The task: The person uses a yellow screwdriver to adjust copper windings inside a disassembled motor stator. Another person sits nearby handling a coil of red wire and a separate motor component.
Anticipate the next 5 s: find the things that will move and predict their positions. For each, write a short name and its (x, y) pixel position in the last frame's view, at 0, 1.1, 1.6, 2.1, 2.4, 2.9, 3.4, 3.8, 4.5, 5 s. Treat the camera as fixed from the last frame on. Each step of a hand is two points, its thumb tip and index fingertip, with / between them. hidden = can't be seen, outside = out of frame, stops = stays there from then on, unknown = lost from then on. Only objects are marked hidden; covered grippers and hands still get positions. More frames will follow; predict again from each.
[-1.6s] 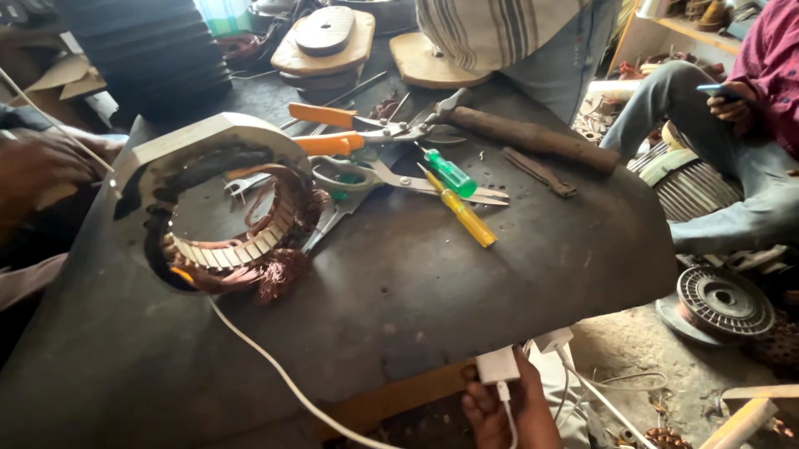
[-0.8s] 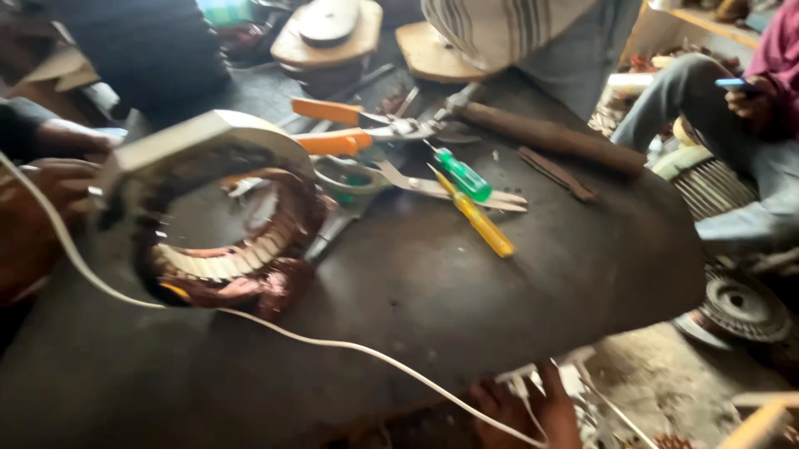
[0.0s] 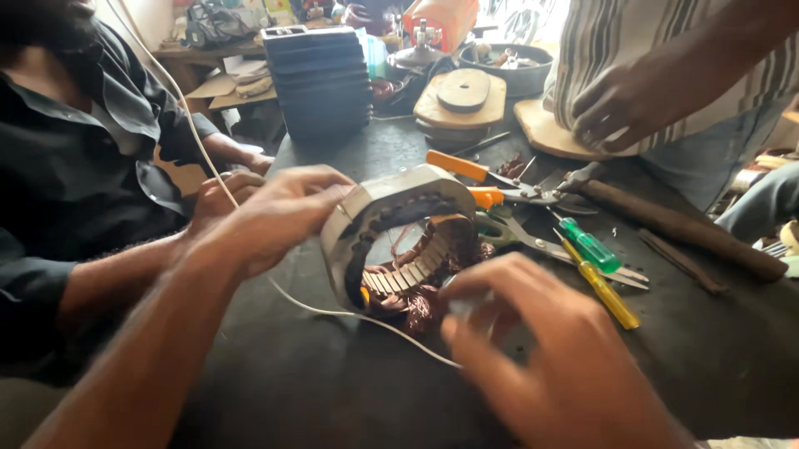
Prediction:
motor stator with copper windings: (402, 243) (390, 269) (393, 272) (394, 268) stops
yellow screwdriver: (599, 283) (474, 306) (449, 305) (451, 312) (467, 309) (467, 310) (468, 310) (459, 298) (465, 315) (463, 311)
left hand: (353, 203)/(366, 200) (355, 230)/(368, 222) (363, 269)/(371, 265) (367, 268)/(370, 267) (364, 262)/(374, 261) (350, 250)/(361, 251) (354, 256)/(370, 263) (350, 254)/(371, 261) (329, 177)/(352, 207) (334, 192)/(360, 256)
right hand: (459, 340)/(459, 307) (511, 325)/(517, 296) (446, 315)/(446, 292) (448, 311)/(450, 300) (468, 302)/(475, 299) (470, 301)/(478, 300) (463, 309)/(468, 301) (463, 305)/(463, 287) (460, 318)/(466, 305) (460, 308)/(468, 299)

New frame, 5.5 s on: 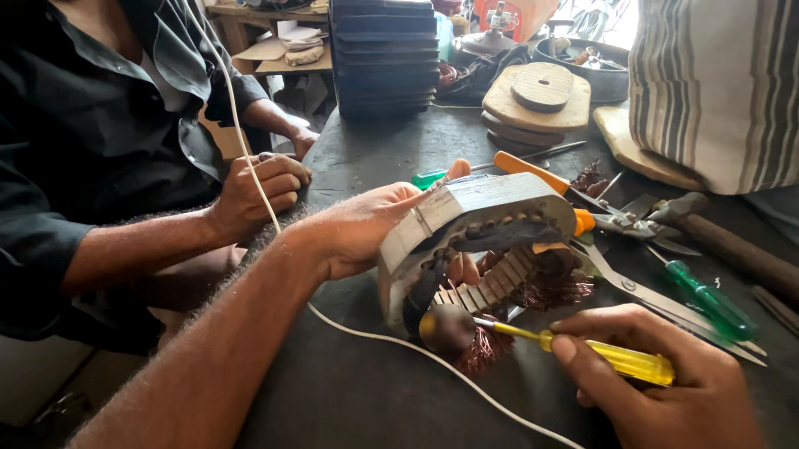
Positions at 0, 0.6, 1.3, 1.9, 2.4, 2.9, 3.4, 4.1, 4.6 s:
left hand: (455, 210)/(474, 241) (447, 207)/(463, 251) (449, 223)/(461, 263) (445, 222)/(455, 248) (444, 211)/(453, 240) (448, 168)/(452, 233) (211, 413)/(229, 345) (367, 374)/(365, 352) (495, 387)/(469, 353)
right hand: (565, 348)/(575, 333) (570, 341)/(573, 324) (563, 343)/(568, 329) (575, 328)/(572, 313) (569, 350)/(572, 331) (570, 335)/(570, 319) (565, 335)/(565, 317) (564, 344)/(583, 322) (552, 354)/(564, 330)

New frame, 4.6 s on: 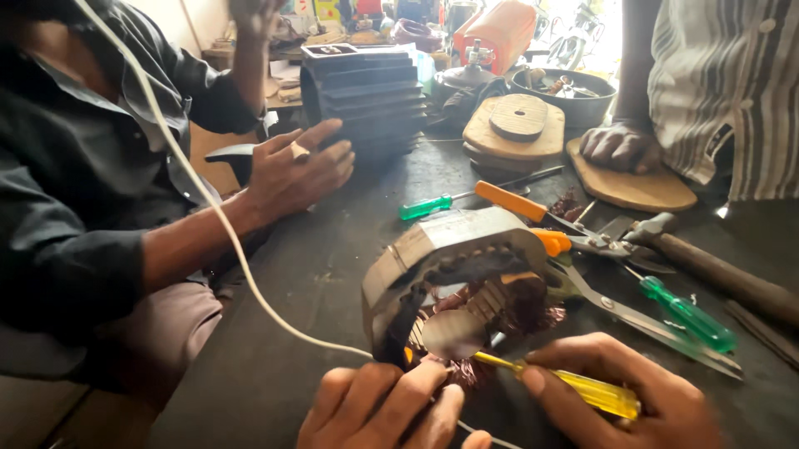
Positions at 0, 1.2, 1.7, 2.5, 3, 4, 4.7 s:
left hand: (475, 423)/(448, 389) (507, 431)/(468, 352) (496, 431)/(468, 349) (482, 420)/(464, 344) (482, 419)/(462, 353) (482, 423)/(455, 356) (483, 424)/(454, 332)
right hand: (537, 383)/(548, 358) (556, 375)/(551, 350) (559, 377)/(554, 353) (541, 382)/(542, 352) (543, 388)/(534, 359) (560, 378)/(556, 359) (566, 371)/(564, 352)

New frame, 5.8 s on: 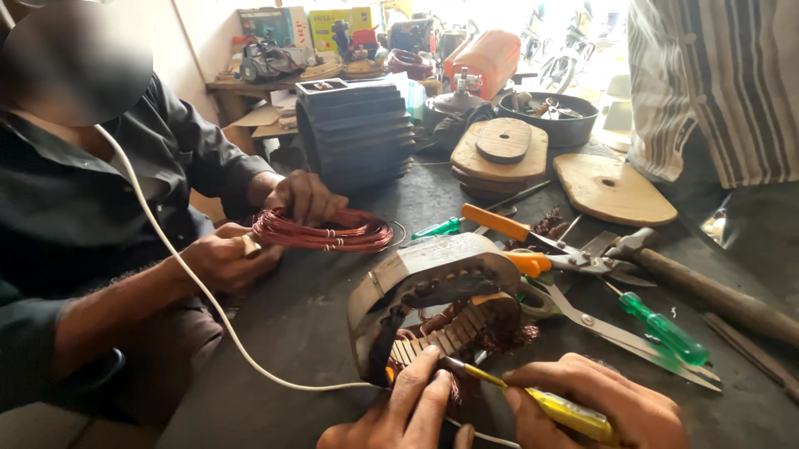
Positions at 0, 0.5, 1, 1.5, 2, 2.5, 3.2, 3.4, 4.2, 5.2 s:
yellow screwdriver: (531, 397) (523, 400) (524, 383) (522, 381) (522, 386) (521, 387) (522, 387) (529, 393) (530, 387) (508, 374)
left hand: (456, 421)/(434, 371) (455, 425)/(431, 374) (454, 415)/(429, 371) (426, 390)/(425, 353) (432, 380)/(417, 326) (286, 235)/(331, 229) (342, 238)/(378, 237) (356, 243)/(413, 264) (332, 228)/(380, 223) (343, 239)/(408, 289)
right hand: (514, 396)/(517, 379) (509, 398)/(508, 379) (515, 382)/(515, 363) (523, 368)/(518, 360) (512, 384)/(514, 366) (507, 384)/(509, 362) (508, 388)/(507, 361) (509, 387)/(509, 362) (512, 387)/(526, 363) (498, 377)/(505, 353)

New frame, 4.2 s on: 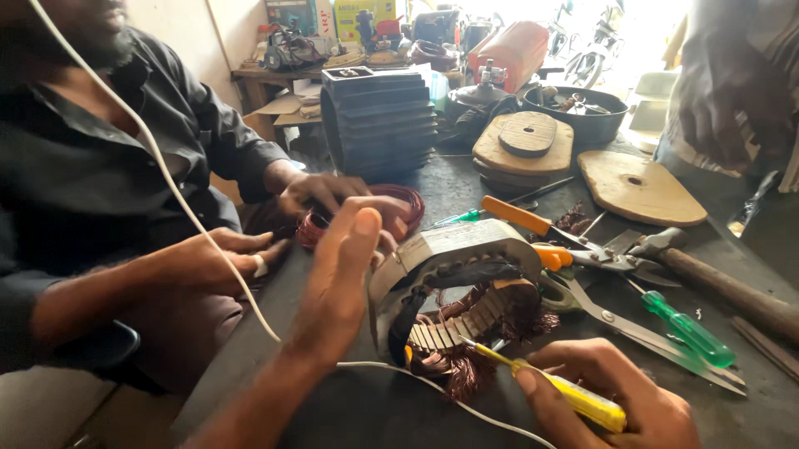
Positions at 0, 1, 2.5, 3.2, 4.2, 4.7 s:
yellow screwdriver: (548, 380) (526, 367) (564, 383) (559, 388) (555, 377) (560, 383)
left hand: (364, 213)/(407, 211) (372, 225)/(431, 278) (376, 219)/(434, 251) (390, 245)/(426, 275) (386, 245)/(433, 272) (385, 241)/(437, 279)
right hand: (530, 380)/(545, 357) (516, 369)/(524, 347) (554, 367)/(569, 358) (549, 371)/(566, 365) (560, 361)/(567, 363) (557, 366)/(571, 363)

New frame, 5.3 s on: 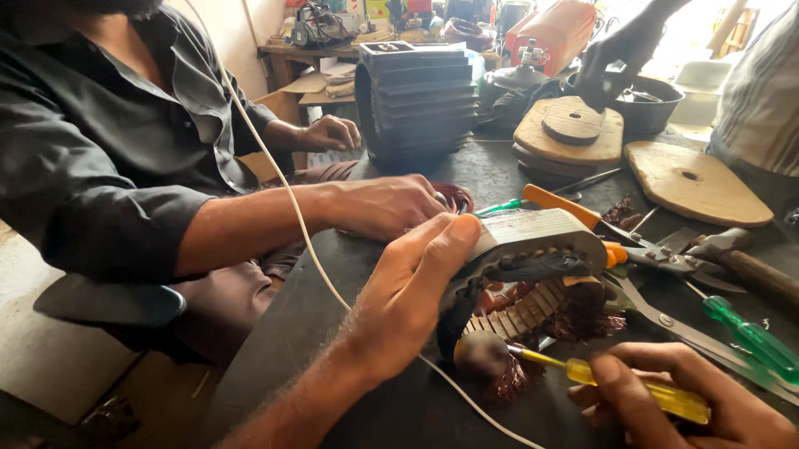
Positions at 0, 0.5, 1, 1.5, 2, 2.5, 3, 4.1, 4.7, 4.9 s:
yellow screwdriver: (609, 379) (608, 377) (608, 372) (587, 372) (590, 344) (589, 365) (606, 374) (636, 408) stops
left hand: (464, 223)/(497, 245) (475, 249)/(456, 178) (443, 212)/(488, 233) (451, 210)/(503, 240) (450, 204)/(510, 249) (432, 202)/(484, 224) (436, 217)/(473, 204) (523, 408)/(497, 334) (554, 387)/(504, 359) (547, 388)/(508, 355)
right hand: (607, 359)/(618, 361) (607, 361)/(621, 357) (606, 366)/(610, 348) (587, 387)/(592, 355) (577, 358)/(577, 343) (589, 365)/(594, 353) (601, 366)/(620, 352) (648, 398)/(649, 388) (644, 390)/(643, 379) (640, 390)/(639, 378)

